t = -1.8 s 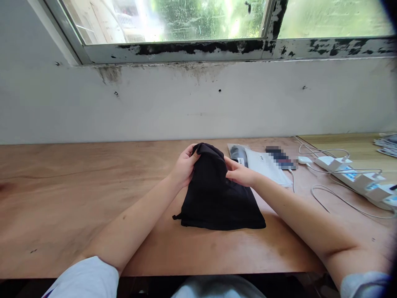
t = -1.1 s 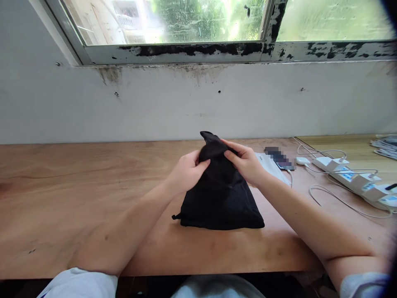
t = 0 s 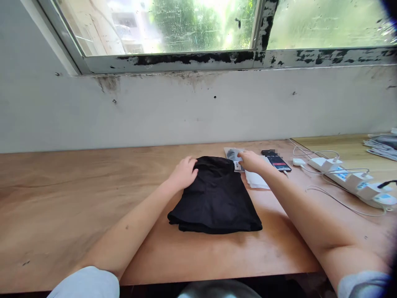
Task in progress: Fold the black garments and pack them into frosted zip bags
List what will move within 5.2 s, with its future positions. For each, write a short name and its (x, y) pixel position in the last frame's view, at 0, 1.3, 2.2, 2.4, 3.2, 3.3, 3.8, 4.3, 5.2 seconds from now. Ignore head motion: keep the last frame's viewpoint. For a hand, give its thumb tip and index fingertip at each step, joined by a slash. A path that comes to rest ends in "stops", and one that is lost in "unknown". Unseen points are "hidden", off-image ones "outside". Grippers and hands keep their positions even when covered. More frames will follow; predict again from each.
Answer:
black garment: (214, 192) (212, 201) stops
black garment: (233, 156) (215, 162) (214, 163) (214, 163) (211, 164) (211, 164) (211, 166) (210, 165) (208, 166)
frosted zip bag: (234, 158) (215, 164) (214, 164) (214, 164) (211, 164) stops
left hand: (198, 168)/(197, 161) (208, 180)/(203, 161) (205, 176)/(205, 163) (204, 177)/(210, 168) (209, 179)/(214, 169) (208, 179)/(214, 170) (201, 175)/(210, 169) (211, 183)/(216, 176) (200, 176)/(205, 174)
right hand: (240, 163)/(238, 160) (214, 178)/(209, 176) (218, 175)/(214, 176) (214, 180)/(213, 181) (213, 183)/(211, 181) (213, 182)/(213, 182) (219, 172)/(214, 173) (215, 179)/(213, 178) (227, 164)/(225, 163)

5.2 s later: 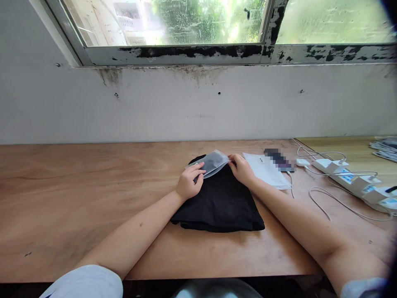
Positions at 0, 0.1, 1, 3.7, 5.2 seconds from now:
black garment: (210, 164) (209, 164) (211, 162) (214, 174) (214, 174)
frosted zip bag: (212, 164) (211, 164) (212, 163) (263, 166) (255, 168)
left hand: (202, 174)/(207, 172) (204, 179)/(210, 169) (201, 172)/(203, 161) (195, 165)/(198, 164) (195, 165)/(200, 168)
right hand: (229, 162)/(228, 161) (228, 163)/(227, 161) (229, 162)/(229, 158) (281, 169)/(285, 166) (245, 168)/(253, 161)

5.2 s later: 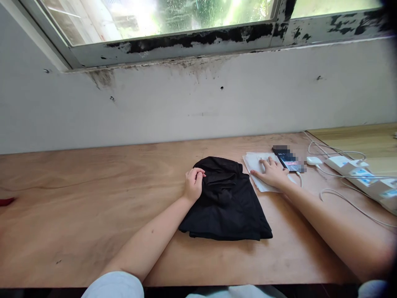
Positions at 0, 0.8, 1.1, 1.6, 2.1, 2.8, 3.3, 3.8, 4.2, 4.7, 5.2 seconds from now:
black garment: (220, 180) (220, 180) (220, 180) (220, 180) (222, 181) (219, 181) (226, 187) (237, 238) (234, 254) (240, 269) hidden
left hand: (200, 172)/(204, 174) (202, 173)/(205, 175) (201, 173)/(204, 175) (200, 181)/(203, 164) (210, 176)/(211, 175) (213, 180)/(209, 180) (221, 165)/(222, 157) (215, 162)/(210, 154) (225, 178)/(225, 166) (209, 178)/(218, 164) (174, 160)/(181, 148)
right hand: (252, 169)/(260, 161) (253, 165)/(263, 160) (251, 167)/(257, 164) (253, 172)/(257, 171) (245, 174)/(241, 172) (221, 182)/(223, 171) (230, 181)/(219, 168) (231, 165)/(226, 152) (222, 173)/(218, 164) (235, 169)/(231, 162) (282, 168)/(278, 157)

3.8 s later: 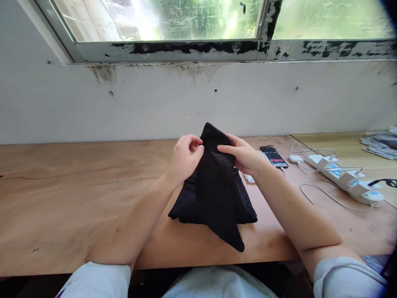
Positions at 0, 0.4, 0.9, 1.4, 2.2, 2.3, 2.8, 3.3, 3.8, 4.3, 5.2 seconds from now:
black garment: (217, 182) (215, 195) (216, 189) hidden (215, 193) (216, 192) (214, 195) (214, 195) (214, 195) (209, 197) (242, 181)
stack of frosted zip bags: (256, 170) (256, 170) (256, 170) (256, 170) (256, 170) (256, 170) (241, 167) (225, 165) (207, 162) (197, 156) (192, 161)
pile of black garments: (243, 207) (243, 207) (243, 207) (243, 207) (243, 207) (243, 207) (243, 207) (243, 207) (243, 207) (210, 206) (242, 189)
left hand: (206, 146)/(202, 141) (214, 162)/(215, 153) (200, 160)/(208, 149) (169, 139)/(176, 131) (214, 178)/(207, 163) (213, 178)/(207, 163) (212, 173)/(207, 163) (211, 173)/(207, 163) (190, 153)/(202, 156) (189, 158)/(188, 154) (184, 162)/(181, 160)
right hand: (219, 146)/(216, 138) (212, 156)/(209, 150) (224, 155)/(221, 149) (257, 139)/(255, 134) (210, 173)/(211, 162) (217, 163)/(217, 159) unknown

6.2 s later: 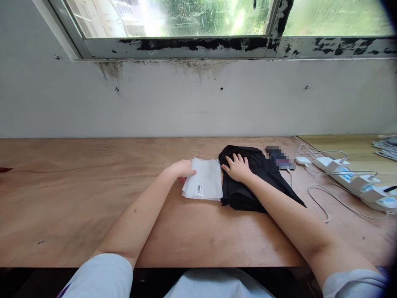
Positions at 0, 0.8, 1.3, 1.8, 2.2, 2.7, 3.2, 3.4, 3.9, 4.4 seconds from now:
left hand: (195, 167)/(191, 166) (193, 163)/(190, 157) (195, 165)/(190, 156) (193, 162)/(192, 156) (192, 163)/(193, 159) (188, 172)/(194, 165) (194, 166)/(196, 163) (193, 165)/(195, 162) (191, 168)/(193, 158) (189, 170)/(194, 158)
right hand: (223, 165)/(226, 156) (223, 165)/(226, 157) (223, 165)/(226, 157) (218, 170)/(216, 171) (215, 174)/(215, 171) (212, 179)/(212, 167) (213, 207)/(199, 185) (212, 201)/(201, 189) (211, 169)/(215, 170) (210, 177)/(210, 174)

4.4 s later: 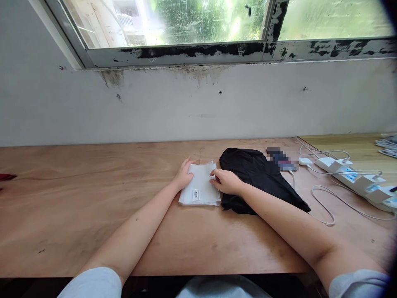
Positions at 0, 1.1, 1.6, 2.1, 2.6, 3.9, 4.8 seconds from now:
stack of frosted zip bags: (200, 185) (202, 180) (202, 180) (202, 179) (202, 176) (204, 179) (208, 178)
pile of black garments: (258, 183) (258, 183) (257, 183) (259, 182) (261, 178) (264, 177) (264, 177)
left hand: (190, 174)/(195, 162) (217, 188)/(212, 175) (221, 189)/(209, 173) (224, 198)/(221, 179) (225, 205)/(223, 185) (190, 165)/(188, 165) (204, 178)/(204, 169)
right hand: (212, 181)/(212, 177) (217, 175)/(216, 174) (221, 170)/(225, 161) (224, 169)/(228, 161) (223, 161)/(228, 159) (226, 158)/(228, 161) (226, 163)/(229, 167)

